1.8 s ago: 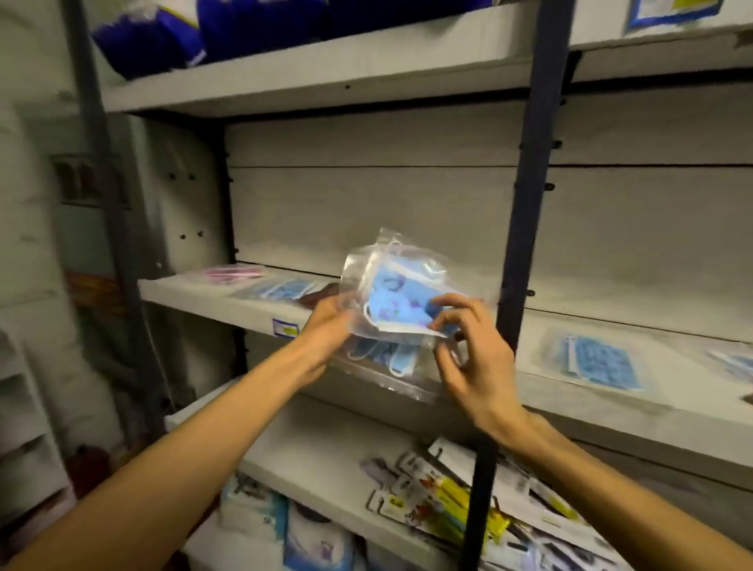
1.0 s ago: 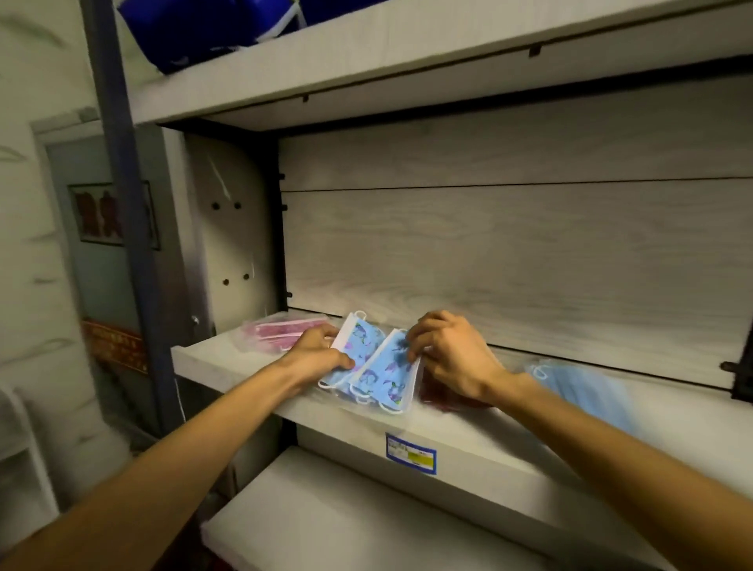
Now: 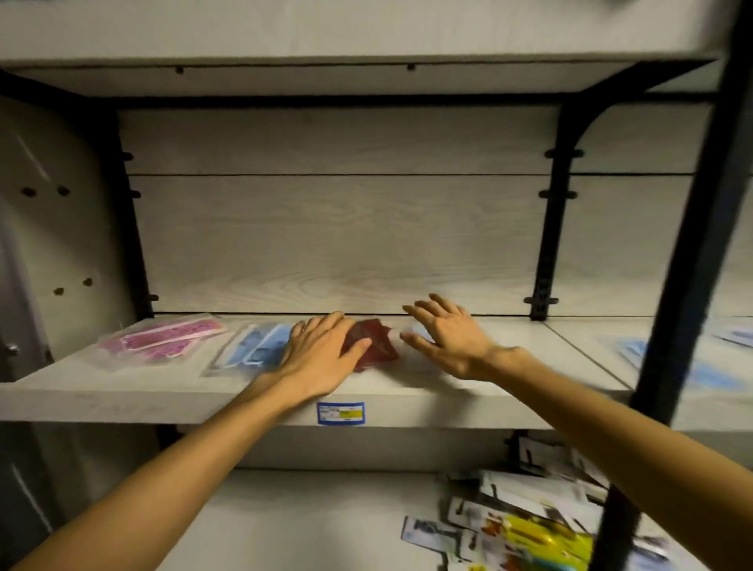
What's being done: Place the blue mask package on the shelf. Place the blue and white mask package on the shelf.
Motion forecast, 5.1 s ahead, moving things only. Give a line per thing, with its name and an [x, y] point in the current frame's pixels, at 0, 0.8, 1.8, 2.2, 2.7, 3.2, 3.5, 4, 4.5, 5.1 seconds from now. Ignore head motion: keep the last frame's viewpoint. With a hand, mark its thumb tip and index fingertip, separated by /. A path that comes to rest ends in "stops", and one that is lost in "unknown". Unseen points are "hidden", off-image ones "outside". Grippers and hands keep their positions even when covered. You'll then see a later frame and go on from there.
blue mask package with dark print: hidden hidden outside outside outside outside outside outside [706, 348] [677, 360]
plain light blue mask package: outside outside outside outside outside outside outside [728, 371] [669, 386] [507, 381]
left hand: [368, 336]/[357, 318] outside outside outside outside outside outside outside [727, 415]/[723, 394] [530, 404]/[525, 387]
right hand: [403, 331]/[406, 301] outside outside outside outside outside outside outside [740, 348]/[725, 340] [681, 440]/[654, 433]

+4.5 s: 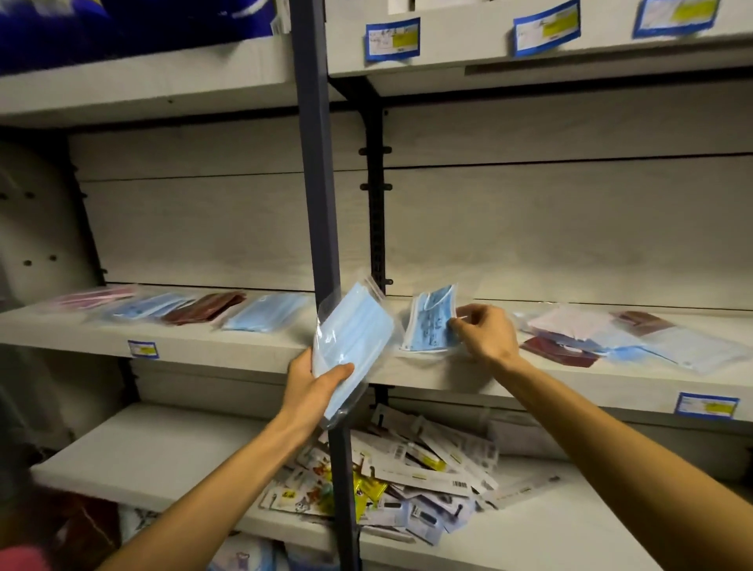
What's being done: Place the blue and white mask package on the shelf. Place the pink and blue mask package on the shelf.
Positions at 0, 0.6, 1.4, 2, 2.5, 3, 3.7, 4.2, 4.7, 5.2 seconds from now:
blue mask package with dark print: [431, 320] [415, 331] stops
plain light blue mask package: [353, 345] [258, 336] [268, 315] [276, 316] stops
pink patterned mask package: [571, 323] [571, 323] [571, 323] [571, 323] [571, 323] [571, 323] [540, 305] [520, 277] [461, 290] [227, 328]
plain light blue mask package: hidden hidden hidden hidden hidden hidden [593, 320] [622, 298] [576, 292] [301, 326]
left hand: [349, 364]/[340, 346] [231, 347]/[224, 334] [215, 316]/[221, 298] [247, 323]/[254, 308] [351, 374]/[357, 362] [561, 350]/[563, 336] [528, 306]/[530, 305] [506, 306]/[504, 281] [430, 308]/[435, 280] [191, 349]/[199, 334]
right hand: [451, 321]/[453, 315] [284, 373]/[283, 370] [282, 302]/[279, 309] [270, 318]/[296, 303] [412, 384]/[428, 344] [642, 364]/[643, 338] [602, 323]/[617, 307] [675, 296]/[662, 302] [618, 283]/[596, 296] [306, 328]/[304, 317]

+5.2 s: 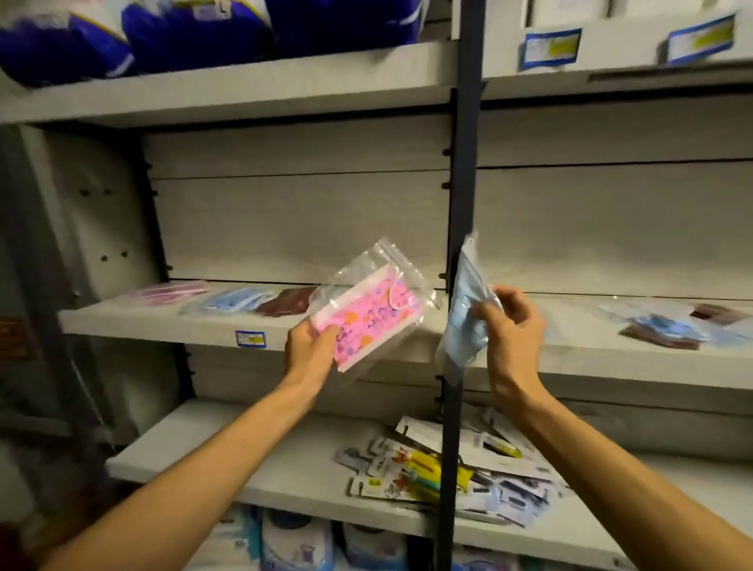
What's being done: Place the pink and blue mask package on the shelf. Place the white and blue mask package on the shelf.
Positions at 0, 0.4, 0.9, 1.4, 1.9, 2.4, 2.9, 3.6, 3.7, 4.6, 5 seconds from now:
pink patterned mask package: [368, 313] [277, 318] [275, 289] [200, 276] [171, 292] [164, 294] stops
plain light blue mask package: [466, 308] [364, 289] [362, 307] stops
white-backed blue cartoon-print mask package: hidden hidden hidden hidden hidden hidden hidden [671, 302] [671, 302] [669, 293] [691, 322]
white and blue printed mask package: outside outside outside outside outside outside outside outside outside [744, 316] [746, 310]
left hand: [336, 333]/[340, 319] [254, 332]/[253, 323] [248, 293]/[252, 282] [176, 283]/[180, 274] [157, 301]/[132, 263] [211, 311]/[207, 282] [416, 385]/[424, 327] [665, 327]/[657, 314] [675, 321]/[664, 307] [649, 308]/[629, 274] [661, 321]/[669, 326]
right hand: [475, 310]/[475, 299] [365, 290]/[367, 285] [343, 278]/[359, 245] [204, 291]/[207, 277] [184, 295]/[199, 286] [230, 305]/[247, 281] [464, 382]/[508, 315] outside outside outside outside

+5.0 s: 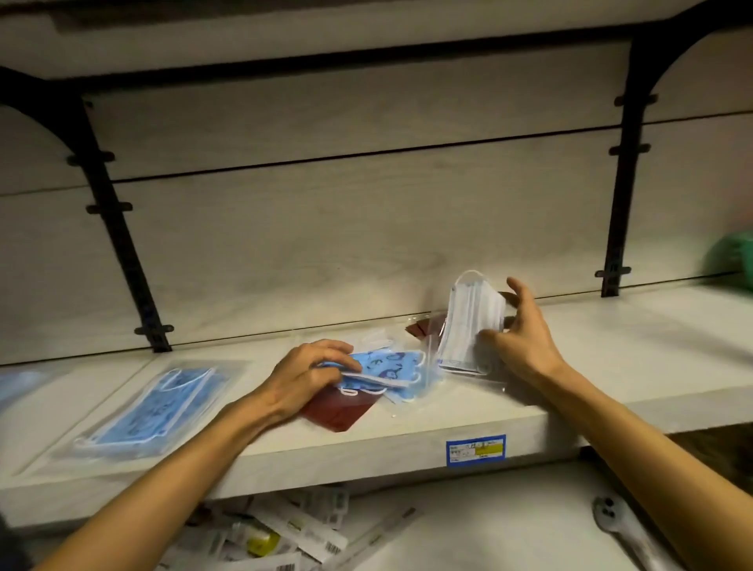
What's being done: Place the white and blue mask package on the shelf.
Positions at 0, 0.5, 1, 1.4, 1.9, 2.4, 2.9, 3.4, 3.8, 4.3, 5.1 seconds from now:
white-backed blue cartoon-print mask package: [382, 366] [387, 380] [370, 307] [236, 339] [51, 436] [51, 333] outside outside outside outside outside
white and blue printed mask package: [471, 325] [467, 328] [519, 285] [382, 264] [192, 371] [244, 357] outside outside outside outside outside
left hand: [339, 376]/[360, 375] [375, 391]/[369, 345] [350, 311]/[350, 337] [198, 340]/[217, 328] outside/[2, 420] outside outside outside outside outside outside
right hand: [485, 336]/[507, 276] [481, 341]/[498, 277] [526, 303]/[588, 242] [392, 284]/[457, 224] [210, 382]/[242, 309] [258, 366]/[281, 316] outside outside outside outside outside

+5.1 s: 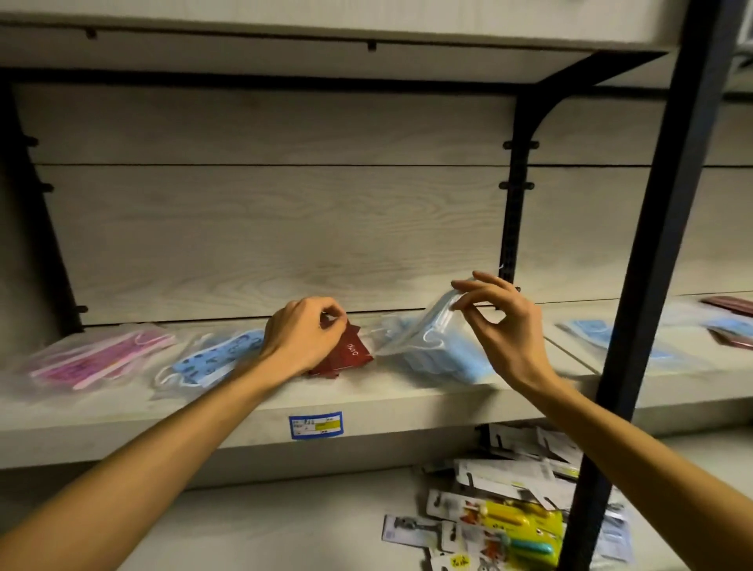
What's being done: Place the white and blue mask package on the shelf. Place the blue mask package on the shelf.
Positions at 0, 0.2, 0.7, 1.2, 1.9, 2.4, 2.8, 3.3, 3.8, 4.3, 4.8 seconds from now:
white and blue printed mask package: [421, 326] [417, 328] [582, 407] outside [667, 352] stops
blue cartoon-print mask package: hidden hidden [668, 313] [668, 313] [668, 313] [668, 313] [679, 298] [691, 259] [725, 288] [745, 322] [573, 442]
blue cartoon-print mask package: [744, 327] [744, 327] [744, 327] [744, 327] [744, 327] [744, 327] [722, 316] [749, 278] outside outside [683, 389]
left hand: [344, 315]/[343, 316] [331, 332]/[335, 334] [460, 360]/[469, 346] [690, 400]/[713, 380] [694, 338]/[662, 313] [714, 323]/[687, 300] [664, 301]/[660, 303] [676, 272]/[681, 273] [695, 299]/[703, 292] [707, 349]/[697, 332] [525, 463]/[525, 439]
right hand: [466, 308]/[456, 309] [460, 317]/[449, 318] [615, 404]/[624, 367] outside [720, 352]/[693, 344] [746, 324]/[741, 304] [739, 319]/[733, 313] outside/[741, 279] outside/[746, 283] outside [653, 397]/[631, 374]

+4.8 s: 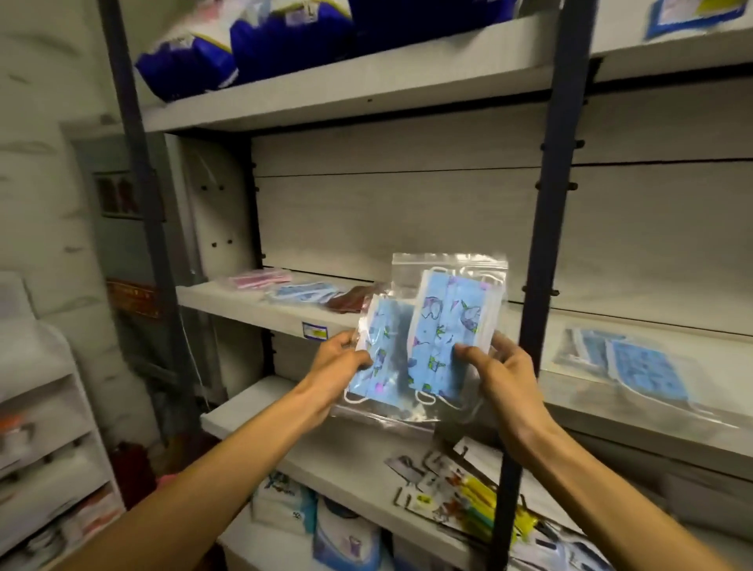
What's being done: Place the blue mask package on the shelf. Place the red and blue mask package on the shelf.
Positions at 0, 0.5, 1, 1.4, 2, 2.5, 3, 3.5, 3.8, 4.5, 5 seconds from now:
blue cartoon-print mask package: [384, 353] [314, 301] [286, 277] [278, 283] [265, 281] hidden hidden hidden hidden hidden hidden
blue cartoon-print mask package: [451, 336] [351, 279] [308, 273] [298, 284] [288, 283] hidden hidden hidden hidden hidden hidden
left hand: [367, 364]/[375, 352] [303, 312]/[311, 300] [285, 287]/[289, 279] [294, 277]/[301, 277] [362, 303]/[369, 283] [595, 441]/[606, 408] outside outside outside outside outside
right hand: [458, 347]/[456, 331] [365, 282]/[362, 278] [317, 278]/[327, 271] [311, 286]/[342, 274] [383, 306]/[408, 287] [717, 477]/outside outside outside outside outside outside

